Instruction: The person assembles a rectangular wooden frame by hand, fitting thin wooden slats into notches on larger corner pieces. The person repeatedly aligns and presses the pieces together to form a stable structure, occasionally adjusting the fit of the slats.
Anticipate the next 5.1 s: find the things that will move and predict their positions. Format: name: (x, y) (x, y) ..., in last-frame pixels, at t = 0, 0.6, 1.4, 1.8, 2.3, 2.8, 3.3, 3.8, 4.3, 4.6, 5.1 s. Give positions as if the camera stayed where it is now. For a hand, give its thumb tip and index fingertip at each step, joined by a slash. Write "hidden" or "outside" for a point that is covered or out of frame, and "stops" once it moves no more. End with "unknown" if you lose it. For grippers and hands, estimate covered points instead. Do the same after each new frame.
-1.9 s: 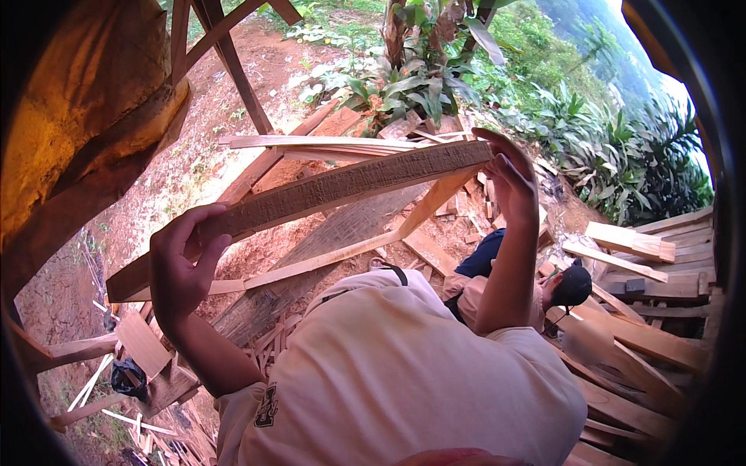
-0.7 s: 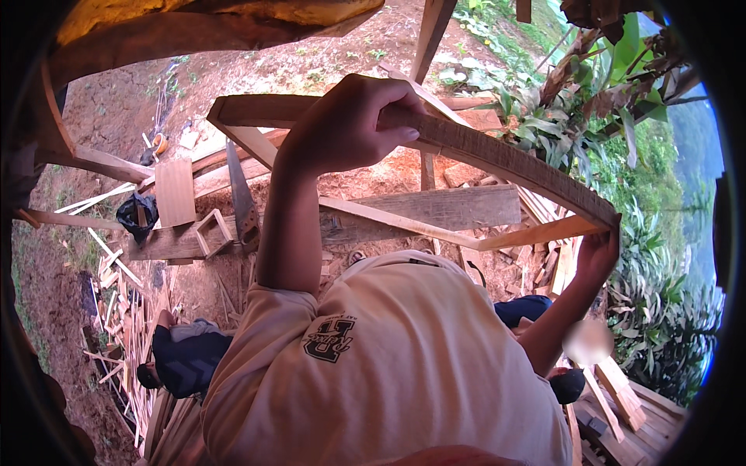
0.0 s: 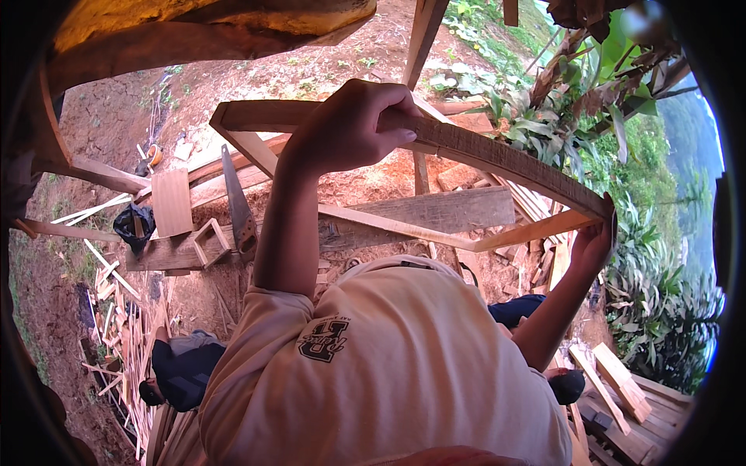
rectangular wooden frame: (402, 189) (406, 191) (403, 187) (401, 180) (416, 167) (417, 144) (417, 137) (413, 137) (414, 156) (417, 165) (427, 162)
thin wooden slat: (507, 160) (508, 162) (508, 155) (513, 152) (502, 116) outside (215, 141) (225, 150) (301, 31) (161, 122) (238, 72)
left hand: (411, 134)/(414, 115) (409, 139)/(411, 119) (427, 149)/(432, 111) (459, 158)/(448, 124) (455, 110)/(453, 87) (214, 54)/(229, 61) (226, 190)/(241, 191) (251, 191)/(252, 194) (287, 138)/(275, 134) (281, 132)/(246, 128) (305, 114)/(282, 116)
right hand: (614, 211)/(606, 193) (613, 210)/(607, 193) (612, 205)/(606, 190) (611, 206)/(605, 190) (555, 182)/(562, 174) (547, 144)/(550, 142) (547, 134)/(550, 131) (549, 142)/(552, 140) (553, 169)/(559, 168) (555, 192)/(562, 187) (557, 208)/(568, 196)

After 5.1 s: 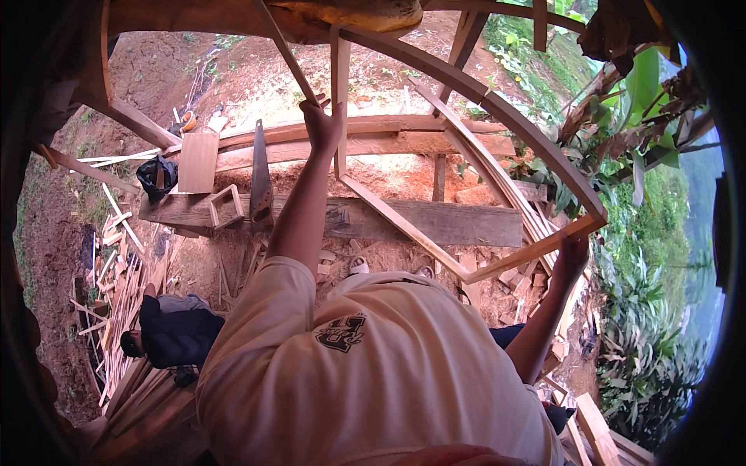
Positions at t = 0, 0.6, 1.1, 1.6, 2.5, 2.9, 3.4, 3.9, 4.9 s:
rectangular wooden frame: (443, 163) (431, 163) (374, 142) (325, 200) stops
thin wooden slat: (288, 52) (274, 59) (194, 76) (214, 124) (253, 132) (383, 173) (401, 178) stops
left hand: (341, 103)/(320, 100) (328, 106)/(309, 110) (250, 114)/(227, 123) (234, 169)/(219, 167) (260, 164)/(256, 173) (380, 205)/(371, 208) (404, 220)/(393, 211) (397, 237)/(386, 221) (407, 235)/(394, 231)
right hand: (563, 233)/(575, 224) (515, 248)/(520, 251) (494, 204)/(498, 212) (417, 213)/(423, 219) (417, 244)/(427, 243) (443, 275)/(449, 277) (462, 279)/(466, 281) (459, 270)/(462, 271) (439, 238)/(438, 224)

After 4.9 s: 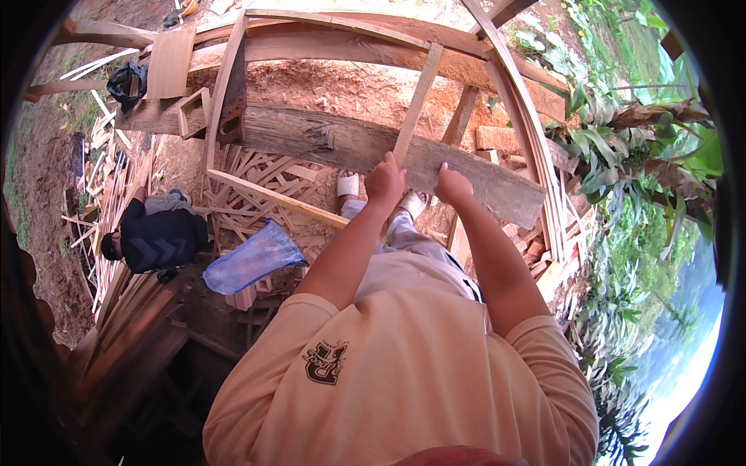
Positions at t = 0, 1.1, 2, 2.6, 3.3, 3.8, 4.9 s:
thin wooden slat: (414, 107) (413, 109) (414, 112) (417, 112) (416, 116) (410, 128) (412, 110)
right hand: (442, 183)/(446, 164) (433, 186)/(442, 170) (433, 162)/(440, 159) (443, 63)/(446, 51) (444, 60)/(449, 48) (430, 68)/(437, 77) (395, 155)/(415, 134)

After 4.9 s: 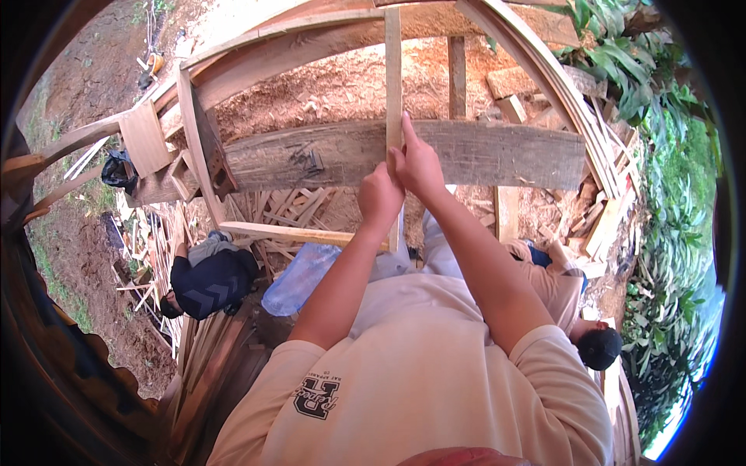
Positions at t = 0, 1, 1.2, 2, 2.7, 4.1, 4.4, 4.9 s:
thin wooden slat: (394, 91) (394, 92) (394, 97) (392, 120) (389, 126) stops
left hand: (398, 173)/(388, 170) (403, 62)/(385, 45) (405, 62)/(383, 44) (402, 58)/(380, 35) (407, 57)/(388, 36) (403, 59)/(386, 37) stops
right hand: (393, 150)/(408, 117) (395, 157)/(408, 119) (396, 154)/(408, 116) (431, 168)/(426, 160) (406, 156)/(402, 156) (402, 151)/(400, 156) stops

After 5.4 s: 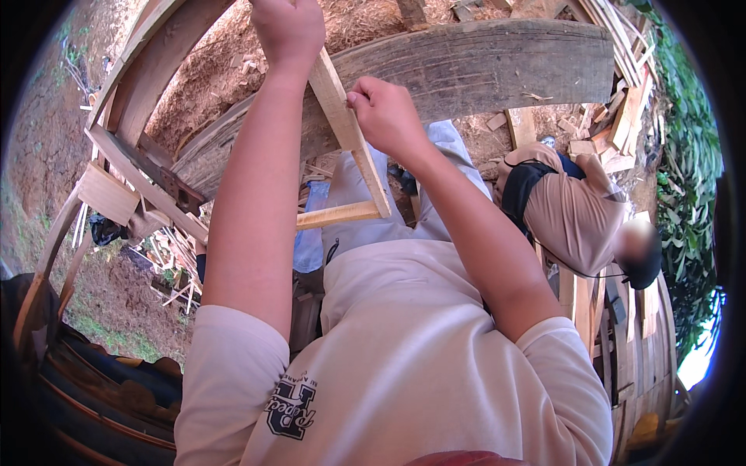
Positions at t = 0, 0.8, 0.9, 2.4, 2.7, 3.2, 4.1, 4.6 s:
thin wooden slat: (326, 78) (327, 81) (326, 80) (333, 188) (352, 179) (394, 150) (382, 113) (383, 123)
left hand: outside outside outside (261, 187)/(284, 172) (275, 216)/(297, 200) (370, 218)/(373, 214) (394, 187)/(399, 190) (400, 197)/(395, 202)
right hand: (351, 95)/(356, 101) (352, 95)/(354, 97) (351, 94)/(353, 97) (415, 193)/(417, 184) (431, 140)/(443, 137) (425, 58)/(446, 65) (362, 35)/(382, 33) (359, 35)/(370, 42)

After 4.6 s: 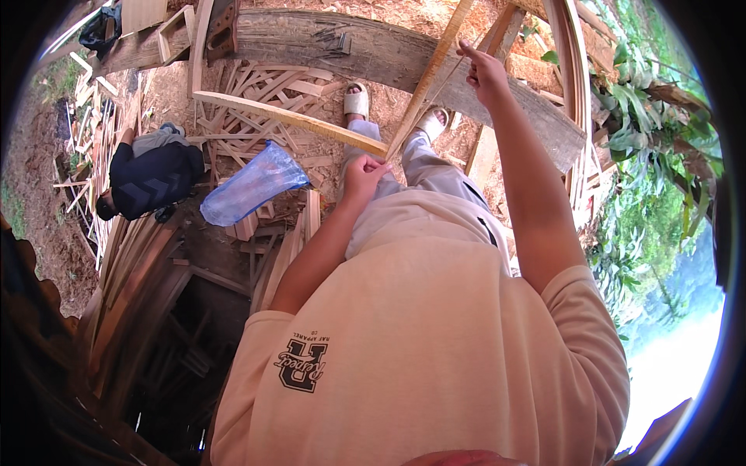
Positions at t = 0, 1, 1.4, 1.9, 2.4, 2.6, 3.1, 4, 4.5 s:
thin wooden slat: (425, 103) (428, 108) (429, 97) (435, 91) (448, 88) (449, 88) (447, 89) (469, 87) (433, 117)
left hand: (389, 167)/(381, 169) (362, 151)/(353, 144) (333, 109)/(323, 104) (317, 85)/(302, 80) (292, 77)/(263, 70) (279, 79)/(253, 72) (272, 78)/(251, 63) (257, 62)/(248, 13) (334, 131)/(331, 124)
right hand: (462, 46)/(459, 54) (512, 57)/(484, 69) (527, 97)/(509, 89) (550, 120)/(532, 100) (583, 142)/(565, 114) (589, 141)/(566, 115) (593, 130)/(559, 116) (599, 171)/(561, 84) (512, 110)/(509, 115)

